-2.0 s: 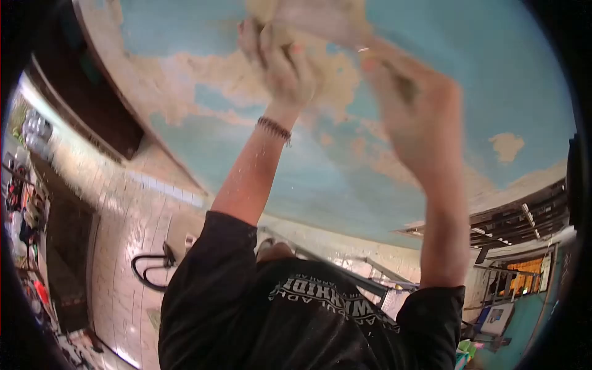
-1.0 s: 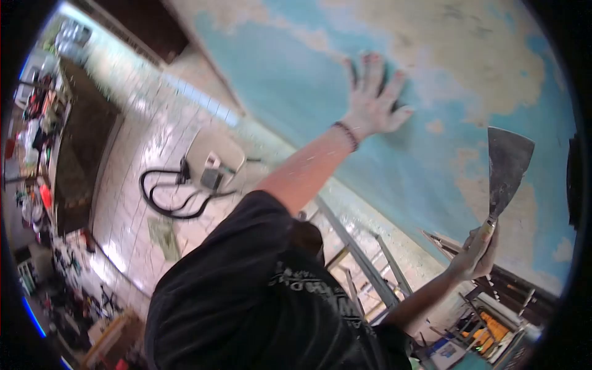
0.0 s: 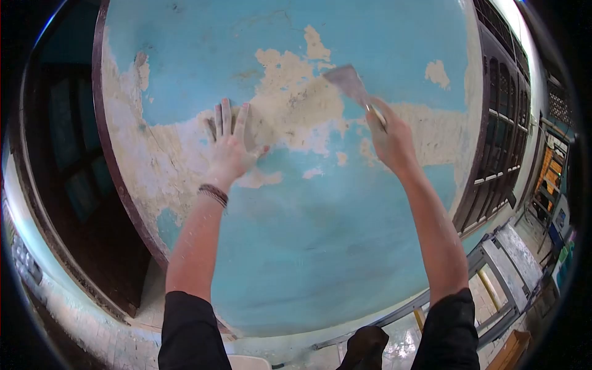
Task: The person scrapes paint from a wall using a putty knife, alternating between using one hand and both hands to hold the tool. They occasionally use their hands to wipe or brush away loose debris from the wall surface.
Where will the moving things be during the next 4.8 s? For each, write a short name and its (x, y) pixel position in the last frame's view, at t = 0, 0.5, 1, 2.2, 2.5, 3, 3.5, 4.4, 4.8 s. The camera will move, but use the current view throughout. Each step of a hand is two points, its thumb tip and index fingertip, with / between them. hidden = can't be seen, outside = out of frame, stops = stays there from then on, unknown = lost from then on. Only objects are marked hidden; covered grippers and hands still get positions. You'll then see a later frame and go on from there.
metal putty knife with wooden handle: (358, 93) (334, 72) (330, 39) (316, 48) (306, 33) (294, 56) (265, 86) (258, 51) (267, 68)
right hand: (371, 115)/(371, 101) (332, 93)/(336, 87) (331, 67)/(336, 60) (321, 68)/(320, 60) (311, 51)/(313, 50) (299, 77)/(302, 73) (271, 112)/(276, 104) (268, 76)/(270, 61) (277, 88)/(279, 78)

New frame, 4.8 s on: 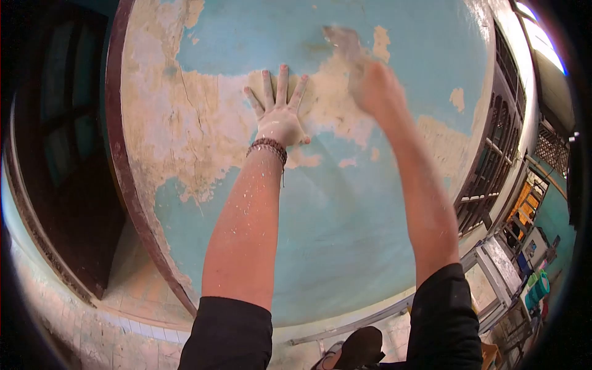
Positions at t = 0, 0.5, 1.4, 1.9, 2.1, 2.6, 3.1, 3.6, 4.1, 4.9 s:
metal putty knife with wooden handle: (351, 50) (354, 82) (345, 69) (338, 79) (340, 103) (333, 109) (317, 70) (315, 55) (303, 79) (308, 91)
right hand: (358, 72)/(356, 63) (364, 108)/(360, 91) (353, 98)/(345, 72) (345, 111)/(337, 81) (351, 139)/(343, 107) (339, 148)/(335, 116) (323, 104)/(317, 75) (322, 90)/(315, 59) (310, 116)/(306, 91) (329, 124)/(309, 94)

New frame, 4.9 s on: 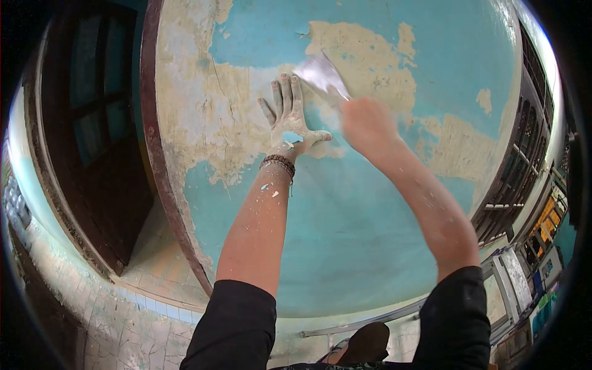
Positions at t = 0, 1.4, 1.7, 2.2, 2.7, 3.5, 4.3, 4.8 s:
metal putty knife with wooden handle: (331, 84) (337, 84) (323, 46) (315, 27) (327, 56) (325, 9) (342, 52) (335, 56)
right hand: (351, 117)/(333, 87) (353, 119)/(342, 89) (336, 78)/(330, 59) (321, 53)/(320, 47) (334, 89)/(331, 75) (325, 34)/(326, 17) (340, 78)/(345, 52) (342, 94)/(342, 91)

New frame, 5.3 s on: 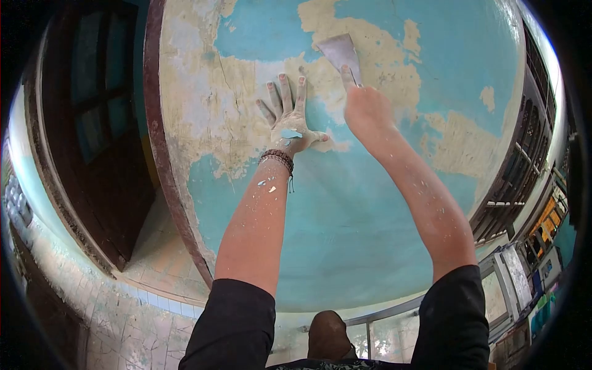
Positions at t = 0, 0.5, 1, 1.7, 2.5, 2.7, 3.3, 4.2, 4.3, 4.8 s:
metal putty knife with wooden handle: (348, 68) (341, 89) (347, 156) (290, 122) (299, 77) (294, 83) (296, 87) (305, 79) (309, 77) (299, 89)
right hand: (354, 96)/(349, 77) (347, 121)/(345, 117) (349, 183)/(353, 154) (331, 139)/(332, 111) (315, 91)/(315, 69) (310, 96)/(314, 72) (313, 91)/(317, 66) (312, 94)/(321, 67) stops

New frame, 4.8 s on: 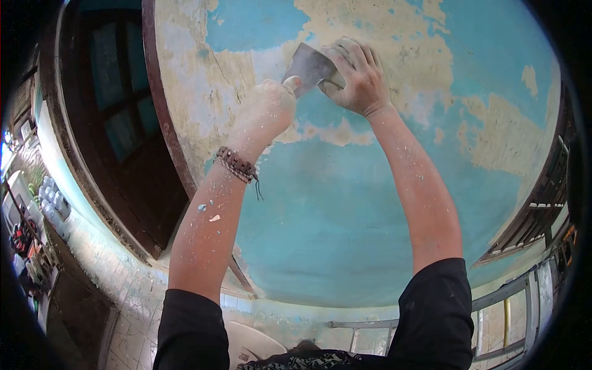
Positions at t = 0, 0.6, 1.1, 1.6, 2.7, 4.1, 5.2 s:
metal putty knife with wooden handle: (301, 76) (306, 45) (296, 60) (310, 72) (314, 61) (299, 55) (289, 47)
left hand: (292, 86)/(291, 84) (294, 65)/(298, 59) (289, 64)/(283, 77) (303, 72)/(295, 92) (313, 55)/(303, 83) (297, 54)/(279, 86) (267, 54)/(281, 46)
right hand: (322, 78)/(326, 48) (322, 72)/(330, 40) (336, 68)/(334, 39) (355, 48)/(360, 30) (369, 56)/(368, 36) (369, 62)/(366, 40) (364, 63)/(363, 40)

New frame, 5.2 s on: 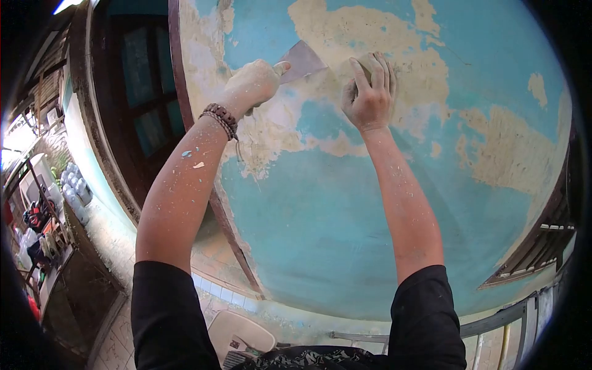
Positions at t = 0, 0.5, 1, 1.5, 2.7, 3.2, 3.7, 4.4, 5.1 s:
metal putty knife with wooden handle: (289, 68) (280, 117) (274, 112) (281, 87) (306, 94) (306, 96) (310, 87) (309, 81) (318, 78)
left hand: (269, 76)/(283, 67) (273, 121)/(272, 128) (274, 131)/(265, 106) (285, 100)/(278, 87) (313, 90)/(302, 75) (301, 90)/(312, 65) (312, 84)/(320, 62) (310, 75)/(320, 53) (319, 71)/(321, 44)
right hand: (356, 81)/(353, 60) (356, 74)/(351, 51) (347, 65)/(350, 42) (350, 66)/(352, 43) (312, 139)/(318, 114) (294, 123)/(310, 98) (300, 113)/(318, 95) (293, 98)/(312, 84) (310, 93)/(328, 79)

